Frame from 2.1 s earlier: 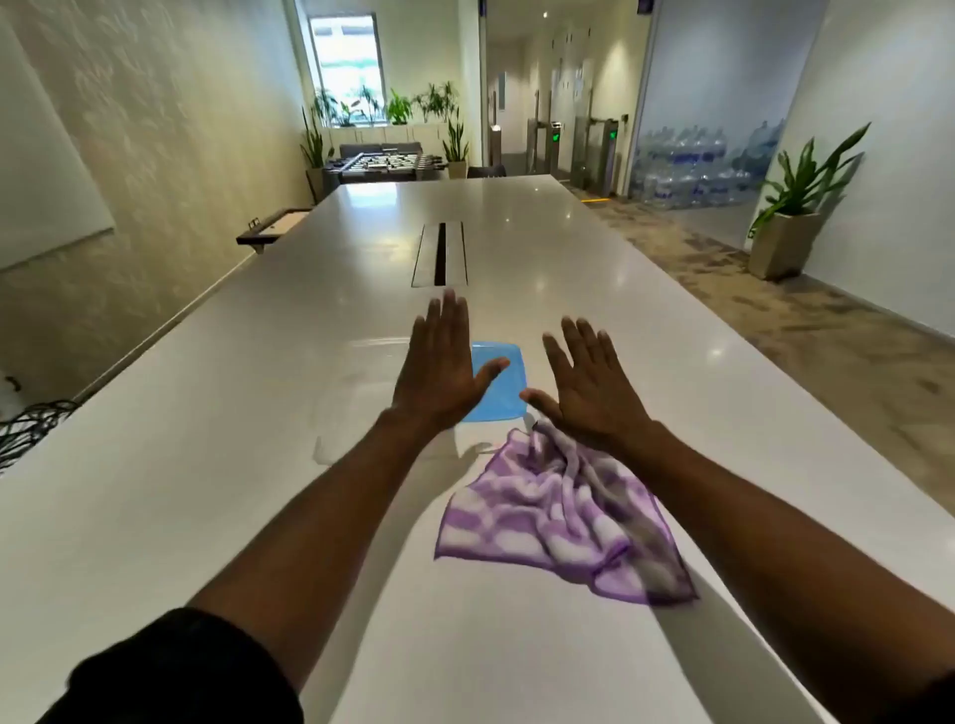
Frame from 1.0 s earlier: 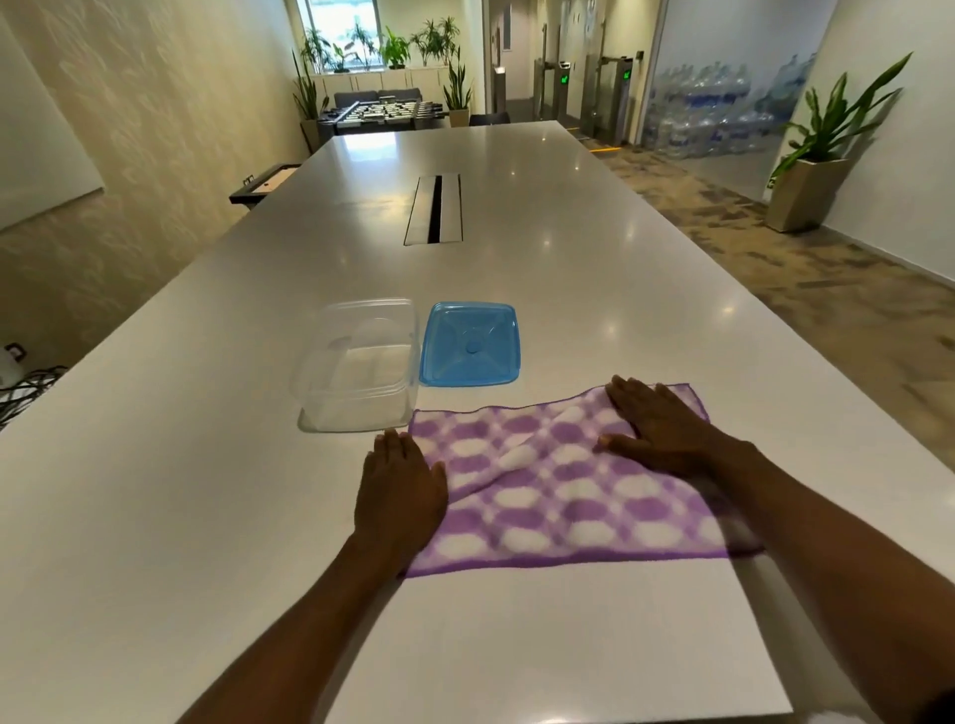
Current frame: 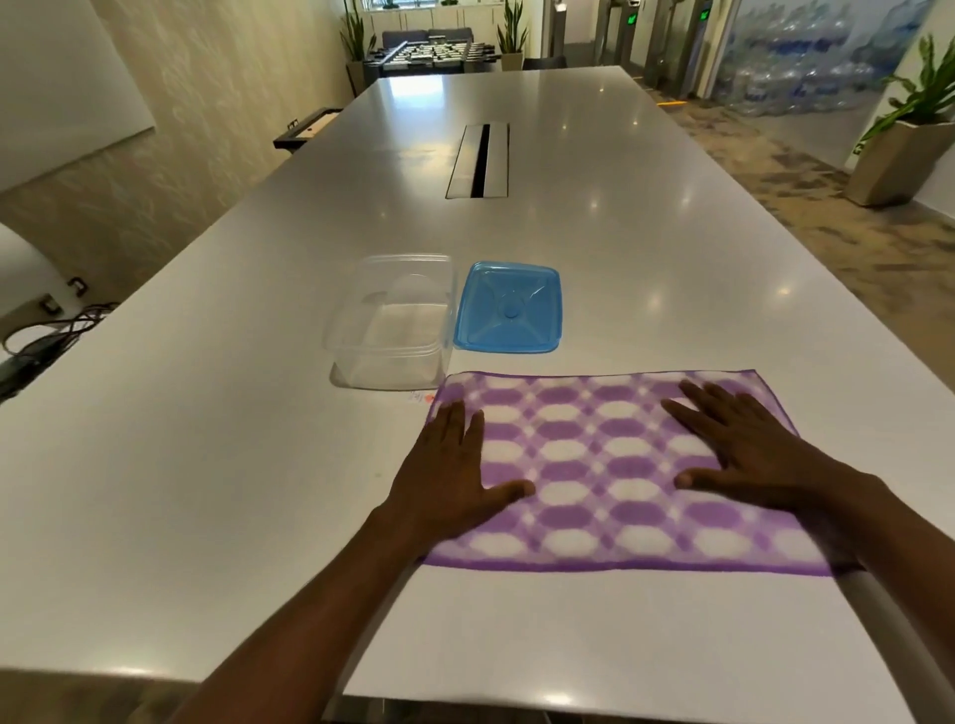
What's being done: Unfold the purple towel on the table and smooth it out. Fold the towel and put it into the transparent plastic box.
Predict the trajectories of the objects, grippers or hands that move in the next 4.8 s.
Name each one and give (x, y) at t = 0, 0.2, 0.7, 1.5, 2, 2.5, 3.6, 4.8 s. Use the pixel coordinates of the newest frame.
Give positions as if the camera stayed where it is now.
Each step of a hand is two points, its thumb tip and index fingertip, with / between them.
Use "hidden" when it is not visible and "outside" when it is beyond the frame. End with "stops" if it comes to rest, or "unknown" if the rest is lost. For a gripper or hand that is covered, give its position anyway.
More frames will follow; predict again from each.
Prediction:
purple patterned towel: (615, 469) (615, 472) (611, 469) (610, 440) (609, 411) (625, 413) (545, 404) (486, 373)
left hand: (528, 482)/(478, 404) (522, 442)/(492, 393) (518, 426)/(497, 378) (460, 499)/(463, 496) (471, 369)/(473, 353) (485, 400)/(498, 366) (473, 371)/(475, 356) unknown
right hand: (681, 477)/(665, 398) (668, 456)/(659, 383) (667, 437)/(671, 377) (775, 504)/(767, 492) (720, 367)/(711, 377) (728, 369)/(773, 350) (454, 408)/(467, 378) (448, 413)/(462, 378)

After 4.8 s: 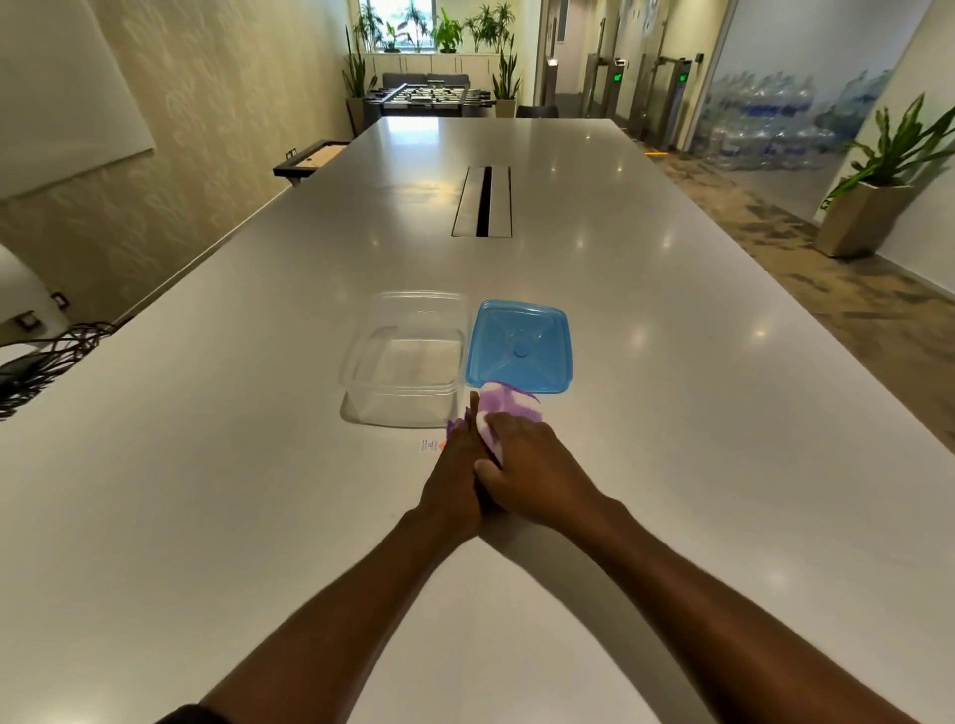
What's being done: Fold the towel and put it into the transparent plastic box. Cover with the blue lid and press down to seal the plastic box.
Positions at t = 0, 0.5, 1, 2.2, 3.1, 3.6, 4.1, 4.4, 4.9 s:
purple patterned towel: (504, 415) (502, 431) (500, 456) (411, 343) (409, 356) stops
blue plastic lid: (519, 346) (519, 346) (519, 346) (519, 346) (520, 342) (549, 365) (551, 354) (548, 325) (467, 274)
right hand: (469, 456)/(480, 419) (486, 428)/(480, 459) (518, 466)/(531, 462) (411, 352)/(424, 342) (562, 369)/(577, 372) (602, 401)/(612, 394) (600, 363)/(592, 369) (597, 326)/(585, 328) (477, 333)/(500, 303)

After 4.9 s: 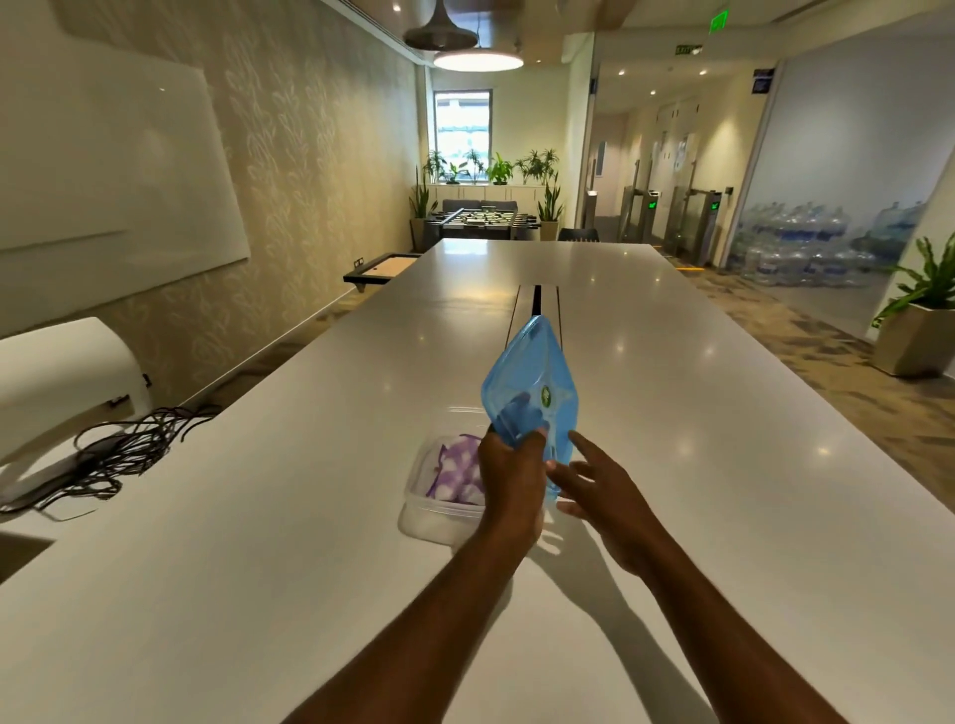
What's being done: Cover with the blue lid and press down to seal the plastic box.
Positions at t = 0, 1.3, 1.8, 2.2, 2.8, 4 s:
blue plastic lid: (531, 400) (470, 453) (472, 453) (471, 452) (475, 459) (475, 461)
left hand: (546, 428)/(527, 409) (424, 461)/(404, 449) (423, 431)/(422, 456) (437, 431)/(436, 433) (424, 403)/(430, 417) (464, 410)/(455, 392)
right hand: (544, 463)/(564, 431) (509, 464)/(518, 446) (511, 466)/(509, 472) (515, 465)/(512, 470) (517, 405)/(511, 427) (478, 410)/(494, 396)

